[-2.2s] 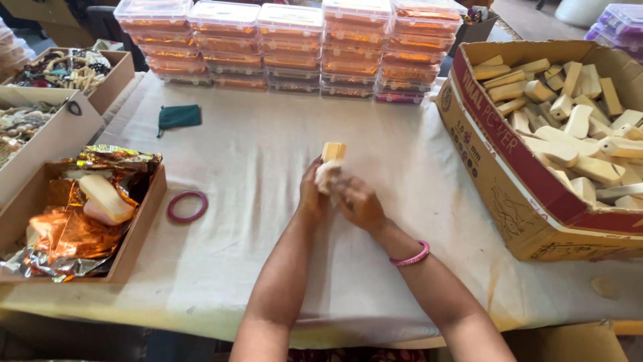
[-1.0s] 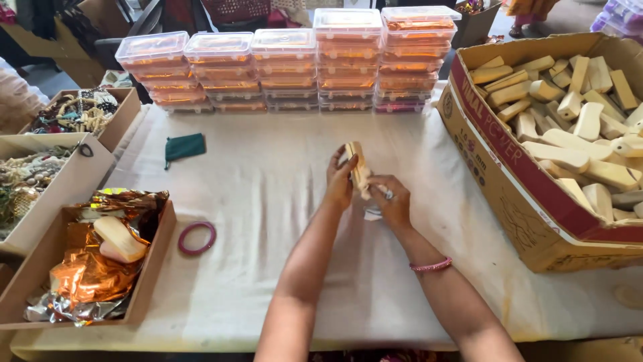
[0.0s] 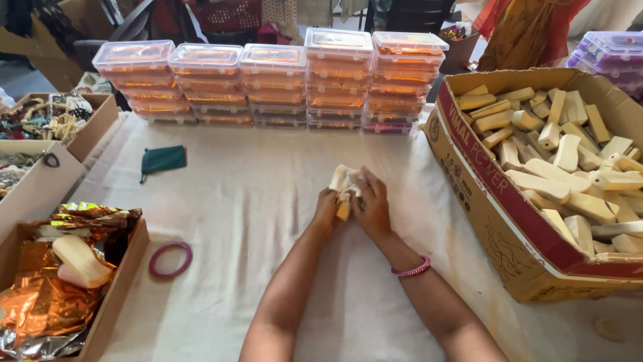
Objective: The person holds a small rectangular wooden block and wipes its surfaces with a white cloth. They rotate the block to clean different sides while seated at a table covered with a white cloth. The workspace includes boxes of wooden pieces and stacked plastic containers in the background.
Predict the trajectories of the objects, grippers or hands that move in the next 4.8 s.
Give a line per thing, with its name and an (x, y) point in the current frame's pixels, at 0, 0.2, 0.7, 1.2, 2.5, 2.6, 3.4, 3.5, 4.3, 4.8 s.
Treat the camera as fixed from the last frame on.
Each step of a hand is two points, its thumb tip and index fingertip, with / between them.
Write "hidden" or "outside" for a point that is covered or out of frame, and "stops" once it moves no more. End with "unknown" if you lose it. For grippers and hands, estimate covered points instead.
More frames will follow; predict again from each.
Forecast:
small wooden block: (343, 197) (342, 185) (328, 179) (354, 197) (343, 187) (345, 206) (339, 190) (340, 188) (337, 184) (340, 191)
white wiping cloth: (346, 182) (334, 197) (323, 200) (358, 187) (345, 201) (354, 193) (363, 192) (336, 212) (337, 216) (369, 190)
left hand: (340, 184)/(349, 180) (337, 182)/(343, 174) (317, 173)/(333, 170) (357, 201)/(358, 191) (334, 185)/(341, 170) (340, 187)/(348, 174) (332, 179)/(341, 169) (321, 178)/(339, 173) (325, 180)/(333, 172) (330, 181)/(340, 174)
right hand: (352, 198)/(350, 180) (346, 208)/(341, 196) (339, 207)/(332, 195) (375, 192)/(368, 176) (345, 220)/(338, 202) (352, 206)/(348, 190) (361, 193)/(367, 178) (339, 214)/(335, 196) (341, 219)/(341, 201) (368, 194)/(369, 177)

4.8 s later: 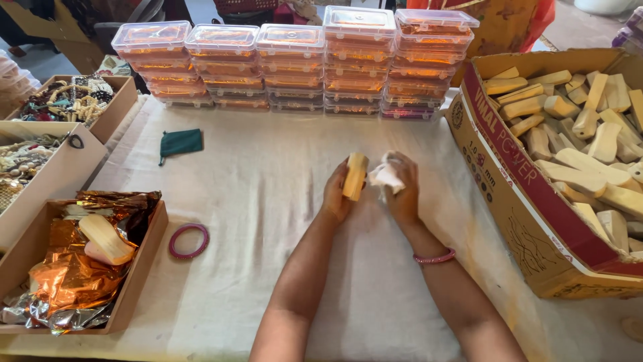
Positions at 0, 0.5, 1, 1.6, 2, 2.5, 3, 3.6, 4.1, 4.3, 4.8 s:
small wooden block: (355, 176) (360, 180) (358, 188) (351, 184) (343, 171) (343, 168) (353, 183) (369, 181) (350, 182) (354, 179) (363, 184)
white wiping cloth: (386, 175) (388, 171) (375, 175) (360, 188) (347, 208) (348, 203) (362, 179) (383, 179) (362, 184) (365, 184) (375, 176)
left hand: (345, 165)/(355, 157) (355, 167)/(365, 159) (350, 166)/(364, 165) (345, 166)/(357, 159) (327, 160)/(344, 154) (333, 165)/(340, 156) (353, 167)/(359, 156) (365, 174)/(372, 162) (344, 163)/(358, 158) (346, 162)/(358, 158) (357, 169)/(367, 162)
right hand: (384, 179)/(387, 161) (387, 173)/(394, 149) (370, 180)/(373, 156) (358, 190)/(356, 170) (345, 209)/(339, 197) (350, 207)/(339, 188) (363, 194)/(363, 177) (383, 181)/(384, 173) (360, 193)/(356, 188) (372, 187)/(365, 179) (379, 181)/(373, 175)

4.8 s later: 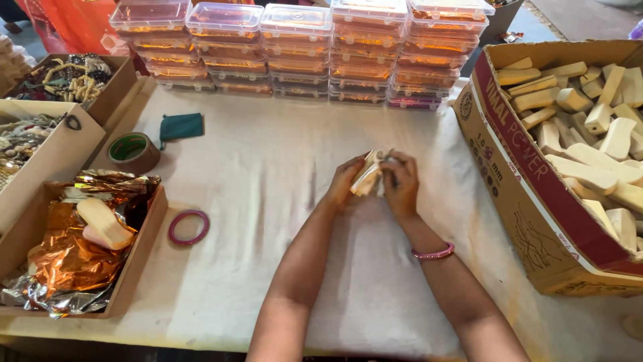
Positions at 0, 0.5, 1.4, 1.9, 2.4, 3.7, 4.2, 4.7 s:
small wooden block: (367, 176) (356, 177) (361, 181) (344, 158) (359, 176) (353, 163) (359, 174) (354, 182)
white wiping cloth: (380, 168) (367, 165) (370, 151) (342, 174) (369, 143) (358, 177) (380, 165) (369, 171)
left hand: (361, 160)/(371, 153) (352, 154)/(367, 153) (357, 160)/(366, 158) (332, 152)/(339, 142) (344, 152)/(366, 151) (346, 161)/(348, 147) (367, 174)/(366, 153) (348, 161)/(362, 150)
right hand: (384, 173)/(378, 167) (360, 178)/(359, 168) (362, 178)/(363, 155) (355, 197)/(347, 189) (369, 172)/(374, 149) (367, 191)/(357, 180) (384, 175)/(394, 158) (368, 181)/(372, 167)

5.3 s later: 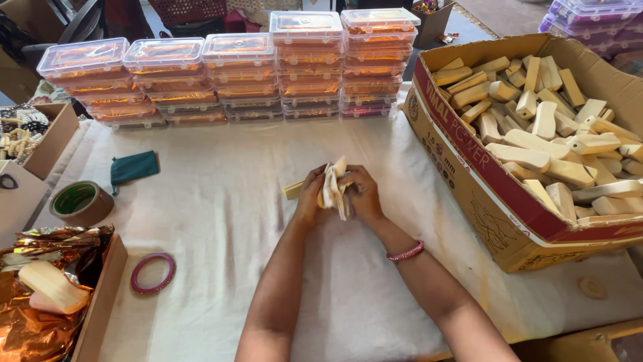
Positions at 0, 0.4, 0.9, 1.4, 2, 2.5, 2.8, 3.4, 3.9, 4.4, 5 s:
small wooden block: (325, 189) (324, 191) (324, 193) (328, 192) (333, 191) (325, 190) (325, 184) (333, 193) (337, 185) (336, 183) (320, 171)
thin wooden block: (296, 189) (296, 189) (296, 189) (296, 189) (291, 189) (320, 171) hidden hidden hidden (320, 178) hidden
white wiping cloth: (337, 185) (327, 176) (334, 169) (343, 166) (347, 171) (342, 177) (325, 181) (346, 166) (346, 178) (337, 200) (320, 187)
left hand: (322, 175)/(328, 165) (313, 172)/(323, 163) (298, 171)/(327, 166) (301, 170)/(336, 167) (332, 182)/(330, 176) (323, 175)/(313, 161) (321, 172)/(328, 161) (330, 175)/(334, 167) (324, 180)/(320, 168) (315, 168)/(301, 155) (305, 170)/(318, 158)
right hand: (344, 188)/(340, 180) (327, 195)/(327, 180) (338, 187)/(336, 173) (345, 182)/(344, 169) (349, 184)/(352, 171) (345, 188)/(342, 178) (335, 196)/(326, 186) (351, 181)/(350, 166) (344, 189)/(348, 173) (332, 188)/(331, 180) (324, 204)/(323, 192)

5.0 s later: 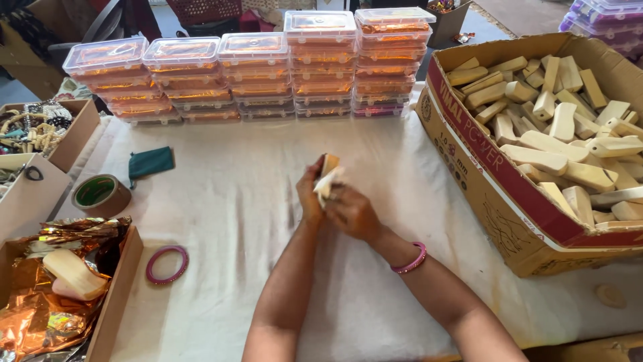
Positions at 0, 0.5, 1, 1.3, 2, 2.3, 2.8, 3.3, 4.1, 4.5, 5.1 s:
small wooden block: (329, 170) (335, 172) (340, 176) (343, 178) (350, 183) (336, 181) (340, 189) (330, 197) (331, 177) (331, 168) (344, 194)
thin wooden block: hidden hidden (319, 187) (326, 185) (339, 178) hidden hidden hidden hidden hidden hidden
white wiping cloth: (328, 186) (332, 183) (373, 168) (383, 174) (383, 174) (383, 174) (393, 165) (341, 176) (351, 172) (323, 186) (355, 175)
left hand: (313, 169)/(326, 157) (294, 170)/(330, 156) (353, 186)/(352, 175) (331, 188)/(321, 168) (340, 178)/(325, 155) (343, 187)/(321, 159) (345, 198)/(332, 178) (338, 206)/(320, 159) (341, 199)/(335, 163) (318, 173)/(331, 163) (340, 178)/(353, 173)
right hand: (332, 202)/(331, 191) (334, 199)/(328, 192) (372, 177)/(372, 171) (336, 196)/(344, 187) (350, 184)/(349, 169) (344, 198)/(345, 168) (369, 181)/(371, 167) (339, 200)/(332, 191) (344, 197)/(339, 186) (354, 180)/(351, 164) (342, 193)/(347, 166)

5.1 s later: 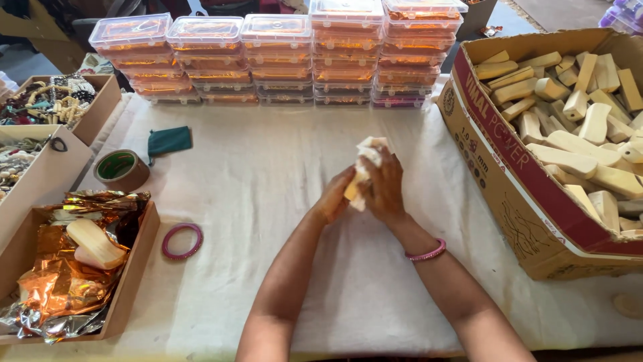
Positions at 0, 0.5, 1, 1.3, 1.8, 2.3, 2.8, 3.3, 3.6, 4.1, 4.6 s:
small wooden block: (355, 185) (368, 171) (370, 165) (349, 181) (365, 176) (360, 172) (355, 168) (348, 177) (324, 160) (356, 169) (364, 176)
white wiping cloth: (368, 167) (374, 167) (375, 166) (354, 168) (383, 171) (337, 171) (404, 155) (361, 160) (331, 185) (369, 160) (372, 173)
left hand: (352, 169)/(365, 164) (365, 182)/(365, 157) (366, 181)/(369, 158) (344, 163)/(357, 153) (357, 167)/(369, 162) (336, 163)/(352, 160) (360, 178)/(343, 146) (359, 187)/(331, 143) (321, 156)/(316, 146) (361, 174)/(357, 157) (365, 184)/(366, 163)
right hand: (353, 185)/(360, 157) (377, 160)/(378, 153) (379, 158)/(379, 154) (339, 194)/(344, 160) (388, 156)/(384, 147) (334, 197)/(330, 168) (406, 147)/(419, 139) (362, 170)/(360, 161) (334, 200)/(328, 186) (370, 163)/(367, 156) (377, 160)/(372, 161)

